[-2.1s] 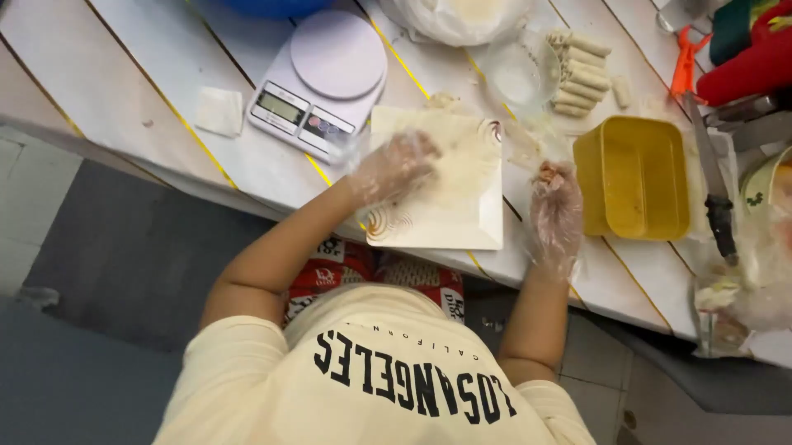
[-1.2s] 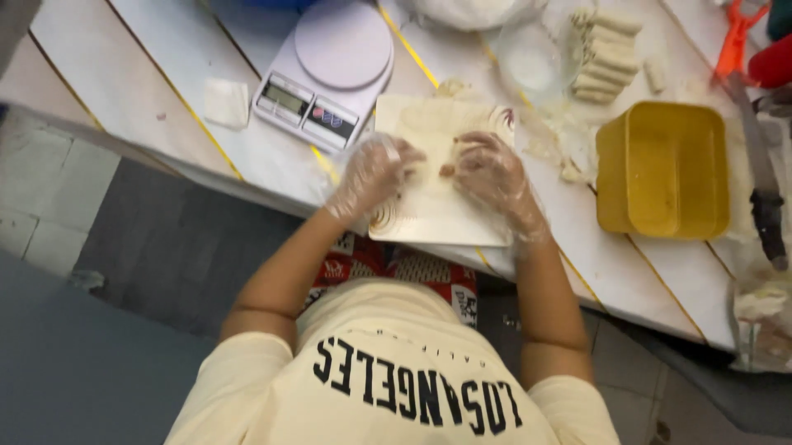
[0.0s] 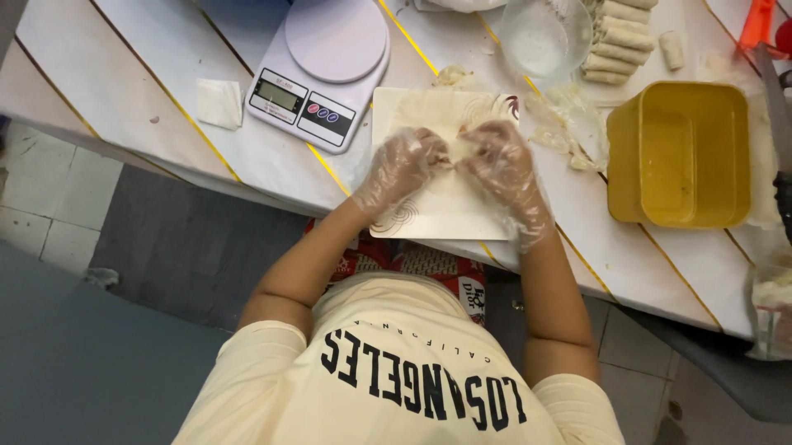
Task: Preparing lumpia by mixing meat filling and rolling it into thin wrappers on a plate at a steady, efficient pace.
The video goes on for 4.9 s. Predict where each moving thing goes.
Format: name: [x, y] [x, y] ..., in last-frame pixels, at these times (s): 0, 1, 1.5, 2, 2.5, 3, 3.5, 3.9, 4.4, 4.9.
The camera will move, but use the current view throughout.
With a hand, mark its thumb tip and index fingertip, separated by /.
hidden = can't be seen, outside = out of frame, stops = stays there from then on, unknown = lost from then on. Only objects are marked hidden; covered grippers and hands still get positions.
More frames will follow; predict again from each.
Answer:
left hand: [438, 169]/[445, 149] [447, 166]/[443, 152] [435, 171]/[436, 154] [445, 142]/[448, 148] [427, 130]/[421, 120] [434, 148]/[427, 125] [441, 154]/[439, 133] [433, 165]/[431, 154] [444, 154]/[434, 137] [408, 160]/[400, 166]
right hand: [461, 161]/[457, 137] [462, 150]/[460, 149] [450, 164]/[445, 154] [450, 168]/[457, 159] [437, 167]/[436, 155] [433, 170]/[433, 162] [449, 156]/[452, 146] [445, 167]/[442, 151] [436, 169]/[429, 153] [443, 190]/[448, 190]

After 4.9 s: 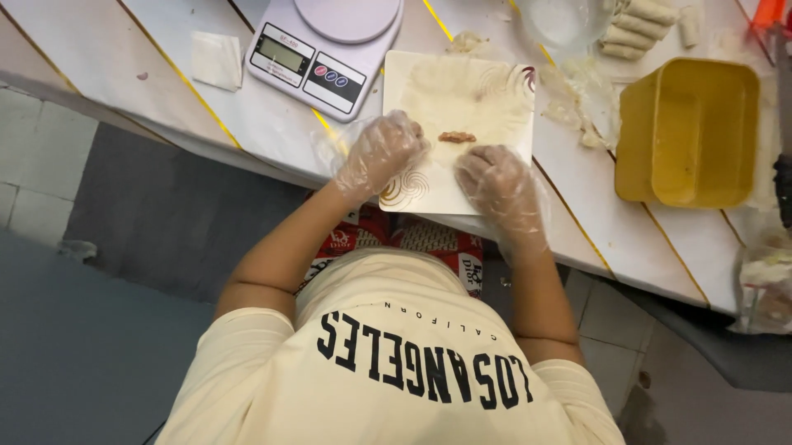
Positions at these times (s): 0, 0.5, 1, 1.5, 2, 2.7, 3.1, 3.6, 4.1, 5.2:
thin pale lumpia wrapper: [462, 119] [459, 126] [463, 115] [464, 115] [462, 114] [464, 129] [470, 124] [455, 123] [460, 116] [478, 121]
left hand: [418, 138]/[410, 144] [424, 149]/[414, 159] [455, 145]/[448, 140] [457, 143]/[450, 140] [458, 150]/[449, 138] [374, 124]/[372, 96] [374, 126]/[375, 98] [426, 140]/[447, 138] [430, 138]/[445, 135] [428, 139]/[443, 131]
right hand: [459, 171]/[464, 171] [461, 174]/[465, 175] [465, 150]/[465, 142] [472, 154]/[464, 154] [467, 149]/[462, 141] [554, 41]/[562, 33] [413, 140]/[412, 122] [460, 132]/[463, 121] [467, 129]/[463, 119] [575, 25]/[574, 10]

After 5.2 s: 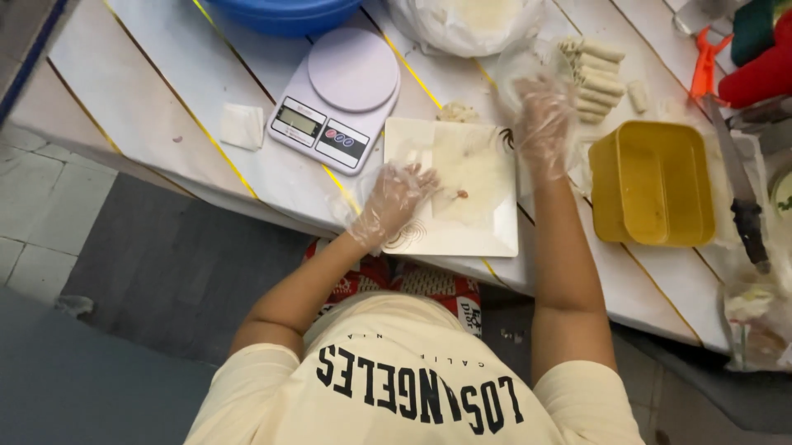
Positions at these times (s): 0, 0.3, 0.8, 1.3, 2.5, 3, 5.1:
thin pale lumpia wrapper: [465, 177] [466, 173] [455, 182] [470, 177] [452, 173] stops
left hand: [423, 193]/[436, 186] [430, 189]/[430, 186] [421, 188]/[428, 184] [425, 183]/[427, 175] [423, 196]/[426, 174] [443, 173]/[438, 168] [426, 184]/[418, 188]
right hand: [541, 100]/[539, 89] [524, 120]/[527, 101] [461, 193]/[441, 149] [518, 178]/[524, 161] [485, 170]/[488, 157] [452, 180]/[448, 166] [516, 158]/[498, 138]

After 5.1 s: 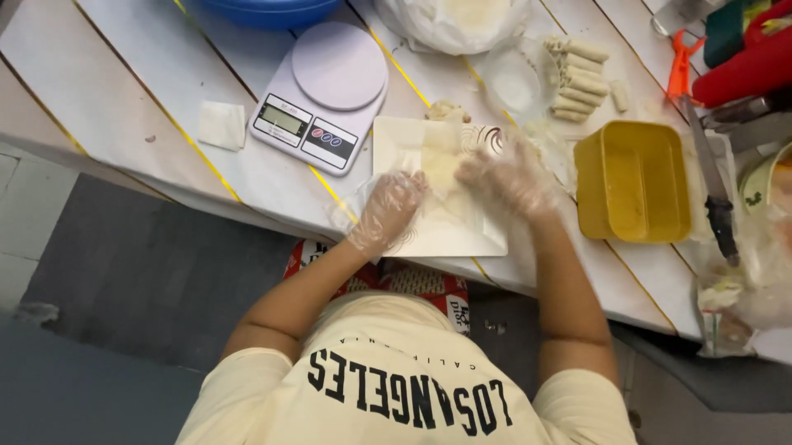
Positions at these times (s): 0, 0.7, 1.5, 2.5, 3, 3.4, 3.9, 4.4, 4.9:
left hand: [419, 180]/[410, 184] [423, 179]/[411, 185] [434, 203]/[426, 193] [427, 190]/[426, 186] [437, 194]/[433, 179] [434, 193]/[430, 182] [439, 187]/[438, 169] [441, 192]/[438, 182] [431, 178]/[421, 179]
right hand: [508, 153]/[489, 132] [460, 175]/[437, 157] [493, 207]/[456, 180] [462, 204]/[457, 202] [455, 197]/[456, 171] [463, 185]/[462, 168] [458, 190]/[461, 174] [454, 191]/[458, 184] [452, 190]/[452, 185]

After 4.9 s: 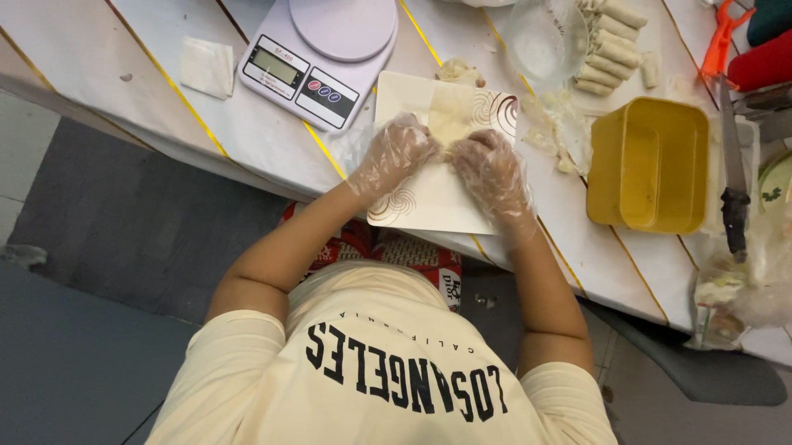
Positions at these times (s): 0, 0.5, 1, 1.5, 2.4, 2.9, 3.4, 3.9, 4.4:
thin pale lumpia wrapper: [448, 131] [448, 125] [449, 114] [449, 122] [449, 129] [452, 133] [450, 129] [450, 123] [449, 139]
left hand: [432, 144]/[420, 145] [433, 138]/[425, 152] [433, 128]/[424, 141] [432, 131]/[428, 141] [430, 128]/[425, 140] [429, 128]/[432, 127] [434, 129]/[431, 142] [433, 125]/[428, 137] [435, 127]/[426, 133]
right hand: [453, 159]/[453, 153] [453, 154]/[450, 144] [462, 132]/[460, 123] [451, 143]/[455, 143] [452, 144]/[454, 140] [452, 148]/[458, 143] [452, 145]/[455, 142] [452, 137]/[455, 133] [453, 148]/[455, 144]

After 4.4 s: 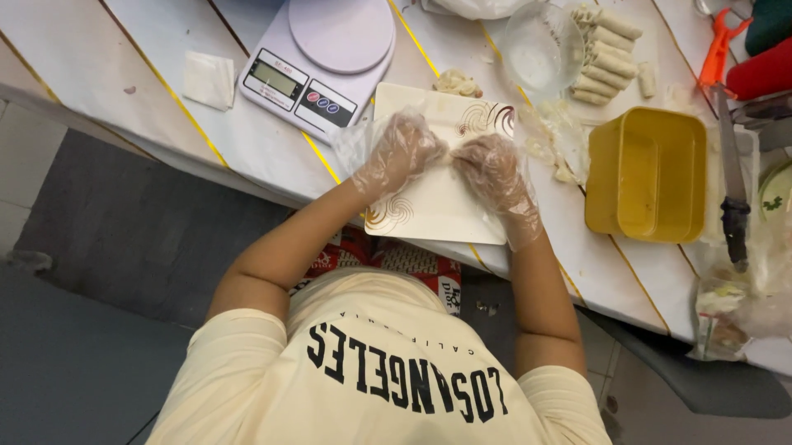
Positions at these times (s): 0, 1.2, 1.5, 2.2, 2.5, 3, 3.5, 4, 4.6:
left hand: [436, 138]/[427, 144] [442, 153]/[432, 163] [446, 155]/[442, 160] [450, 162]/[455, 144] [453, 159]/[456, 140] [450, 155]/[448, 135] [445, 146]/[444, 131] [451, 157]/[449, 136] [450, 163]/[451, 141]
right hand: [453, 159]/[455, 155] [453, 161]/[454, 154] [447, 180]/[448, 164] [458, 165]/[465, 147] [456, 168]/[466, 147] [470, 158]/[492, 125] [479, 150]/[491, 144] [462, 158]/[474, 147] [461, 166]/[469, 154]

